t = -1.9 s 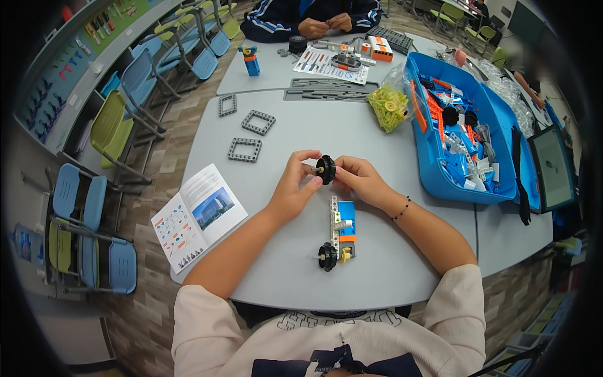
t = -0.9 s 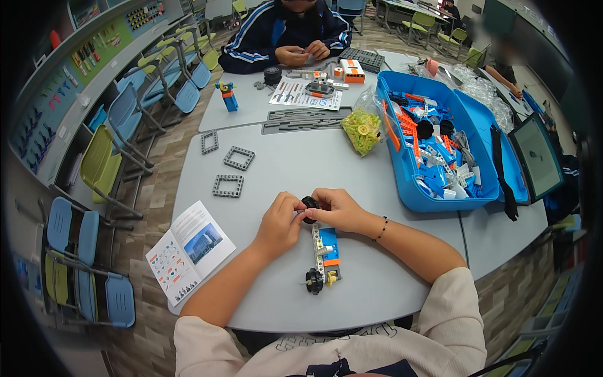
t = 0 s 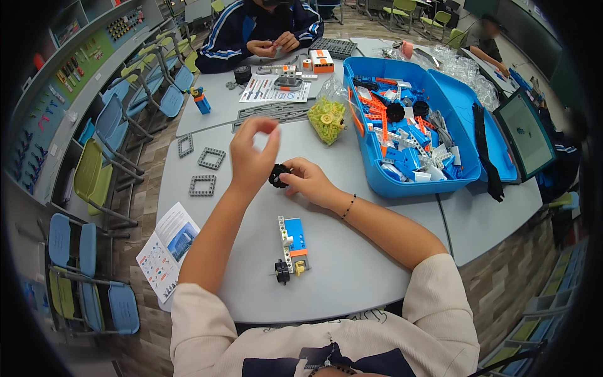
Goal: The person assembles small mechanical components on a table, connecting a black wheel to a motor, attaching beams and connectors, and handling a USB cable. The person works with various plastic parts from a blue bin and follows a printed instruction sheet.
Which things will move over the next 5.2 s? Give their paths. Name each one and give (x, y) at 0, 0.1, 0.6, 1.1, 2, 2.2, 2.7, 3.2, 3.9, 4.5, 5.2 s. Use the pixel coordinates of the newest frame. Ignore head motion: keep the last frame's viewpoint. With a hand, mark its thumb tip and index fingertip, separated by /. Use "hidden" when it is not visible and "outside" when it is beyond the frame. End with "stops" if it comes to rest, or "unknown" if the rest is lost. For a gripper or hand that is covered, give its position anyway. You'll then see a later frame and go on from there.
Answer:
black wheel: (279, 175) (279, 177) (277, 181) (276, 173) (287, 170) (287, 172) (287, 171) (289, 175) (291, 177) (294, 181) (289, 180)
left hand: (275, 131)/(272, 127) (317, 102)/(314, 94) (338, 92)/(338, 91) (301, 101)/(301, 95) (287, 182)/(275, 182) (287, 184)/(275, 181) (282, 183)/(277, 181) (282, 184)/(282, 173) (280, 184)/(279, 179) (279, 186)/(277, 179) (281, 180)/(281, 173)
right hand: (280, 176)/(279, 170) (280, 177)/(278, 172) (275, 181)/(274, 176) (279, 175)/(277, 170) (289, 179)/(297, 173) (289, 181)/(299, 172) (289, 184)/(296, 170) (287, 189)/(287, 164) (285, 191)/(285, 170) stops

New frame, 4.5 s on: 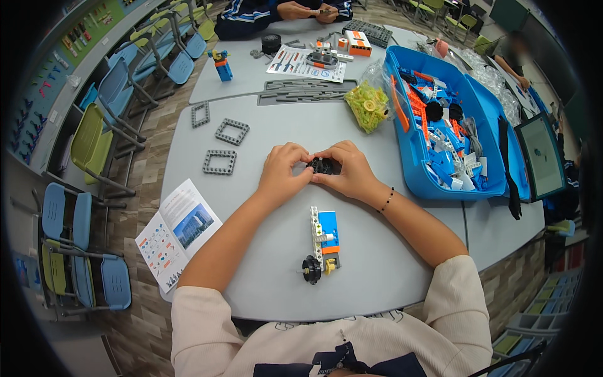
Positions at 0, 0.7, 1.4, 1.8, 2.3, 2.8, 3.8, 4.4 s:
black wheel: (324, 167) (320, 165) (313, 172) (317, 163) (313, 163) (324, 160) (313, 168) (309, 172)
short gray axle: hidden hidden (309, 155) (320, 149) (310, 150) (318, 150) hidden hidden
left hand: (306, 171)/(304, 162) (311, 164)/(313, 158) (306, 157)/(313, 157) (316, 173)/(316, 155) (314, 172)/(309, 161) (322, 171)/(317, 159) (308, 173)/(320, 166) (304, 174)/(314, 169)
right hand: (314, 180)/(318, 158) (317, 180)/(318, 157) (320, 181)/(316, 163) (320, 173)/(322, 154) (319, 171)/(320, 155) (326, 167)/(324, 151) (323, 170)/(324, 177) (320, 173)/(318, 179)

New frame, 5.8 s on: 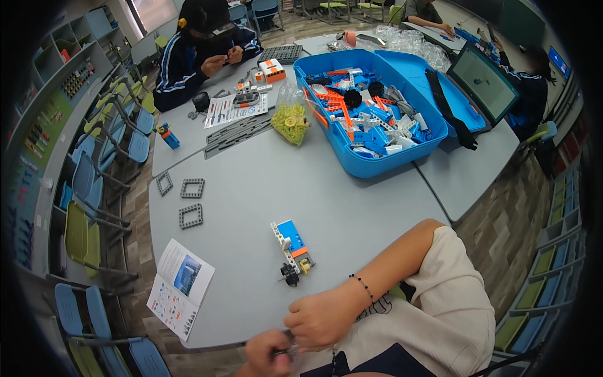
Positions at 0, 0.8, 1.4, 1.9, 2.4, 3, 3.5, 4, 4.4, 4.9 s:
black wheel: (280, 354) (231, 316) (268, 195) (356, 118) stops
black wheel with gray axle: (289, 274) (289, 274) (289, 274) (289, 274) (295, 274) (272, 241) (258, 247) (267, 256) (258, 251) (213, 239)
blue and orange motor with white beam: (290, 240) (290, 240) (290, 240) (290, 240) (292, 240) (268, 211) (267, 219) (278, 227) (279, 222) (299, 217)
large yellow gear: (304, 266) (304, 266) (304, 266) (304, 266) (308, 263) (284, 231) (277, 249) (288, 261) (290, 255) (311, 240)
left hand: (275, 359)/(266, 347) (224, 316)/(222, 307) (289, 208)/(264, 175) (285, 150)/(275, 141) (304, 281)/(288, 260) (286, 244)/(271, 226) (272, 247)/(268, 236) (281, 259)/(277, 246) (271, 253)/(268, 242) (235, 238)/(230, 230)
right hand: (302, 350)/(315, 329) (246, 140)/(244, 133) (266, 193)/(262, 180) (269, 195)/(264, 187) (318, 263)/(295, 224) (289, 241)/(272, 207) (279, 251)/(269, 241) (288, 256)/(279, 250) (289, 252)/(280, 248) (299, 238)/(295, 232)

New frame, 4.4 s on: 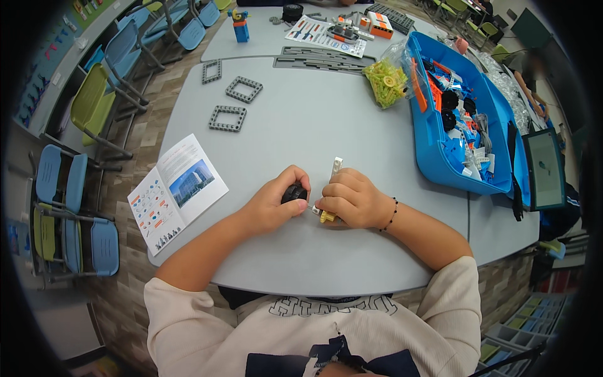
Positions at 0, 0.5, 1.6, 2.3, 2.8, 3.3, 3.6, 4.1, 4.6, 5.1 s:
black wheel with gray axle: (294, 195) (248, 155) (338, 200) stops
blue and orange motor with white beam: (335, 175) (360, 182) (352, 123) (356, 127) (359, 136) stops
large yellow gear: (326, 217) (360, 213) (313, 136) (284, 162) hidden hidden hidden (192, 241) (203, 218) hidden
left hand: (304, 203)/(305, 188) (272, 166)/(270, 154) (375, 302)/(396, 292) (358, 253)/(376, 244) (254, 173)/(267, 160) (237, 154)/(240, 142) (214, 160)/(211, 140) (188, 214)/(196, 203) (208, 187)/(212, 185) (262, 138)/(260, 128)
right hand: (322, 211)/(320, 203) (340, 202)/(346, 195) (317, 141)/(319, 133) (325, 147)/(328, 137) (432, 229)/(440, 224) (457, 320)/(456, 317) (380, 316)/(376, 318) (374, 306)/(375, 309) (372, 301)/(372, 302) (405, 295)/(401, 295)

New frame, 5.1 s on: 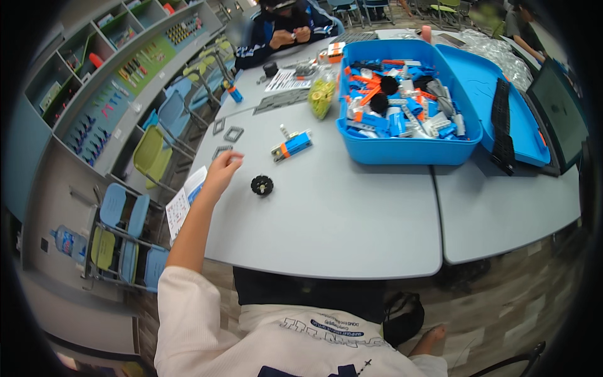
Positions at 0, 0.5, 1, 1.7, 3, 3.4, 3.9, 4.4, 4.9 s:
blue and orange motor with white beam: (294, 145) (296, 145) (288, 147) (304, 139) (309, 139) stops
large yellow gear: hidden hidden hidden hidden (271, 159) (296, 137) (334, 104) hidden hidden
left hand: (240, 163)/(241, 156) (285, 161)/(287, 155) (291, 172)/(287, 166) (294, 179)/(290, 174) (260, 139)/(275, 142) (280, 163)/(293, 147) (282, 156)/(284, 159) (289, 158)/(289, 161) (291, 159)/(293, 161)
right hand: (444, 325)/(441, 326) (522, 323)/(526, 317) (305, 176)/(292, 159) (314, 161)/(304, 149) (314, 161)/(311, 163) (293, 162)/(285, 162) (331, 102)/(328, 94) (356, 62)/(351, 63) (345, 68)/(347, 68)

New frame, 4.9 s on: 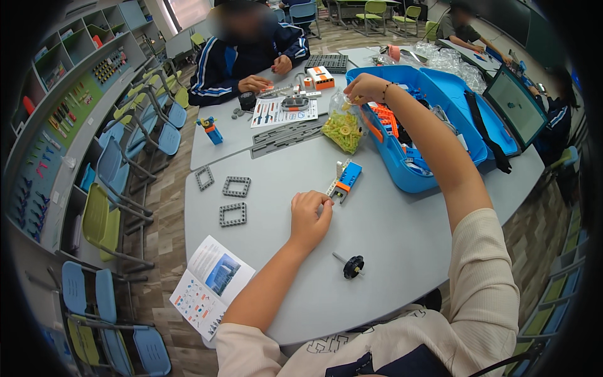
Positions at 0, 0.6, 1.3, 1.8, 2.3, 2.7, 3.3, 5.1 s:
blue and orange motor with white beam: (346, 180) (346, 180) (346, 180) (344, 180) (344, 185) (351, 193) (351, 186) (354, 190)
left hand: (328, 203)/(329, 206) (327, 203)/(327, 204) (327, 201)/(327, 202) (334, 203)/(321, 187) (338, 203)/(327, 186) (341, 211)/(337, 187) (328, 208)/(320, 186) (350, 279)/(341, 251)
right hand: (349, 96)/(345, 96) (349, 90)/(344, 86) (378, 108)/(372, 91) (363, 203)/(353, 185) (354, 197)/(349, 163) (357, 202)/(351, 169) (355, 195)/(354, 167) (354, 263)/(354, 264)

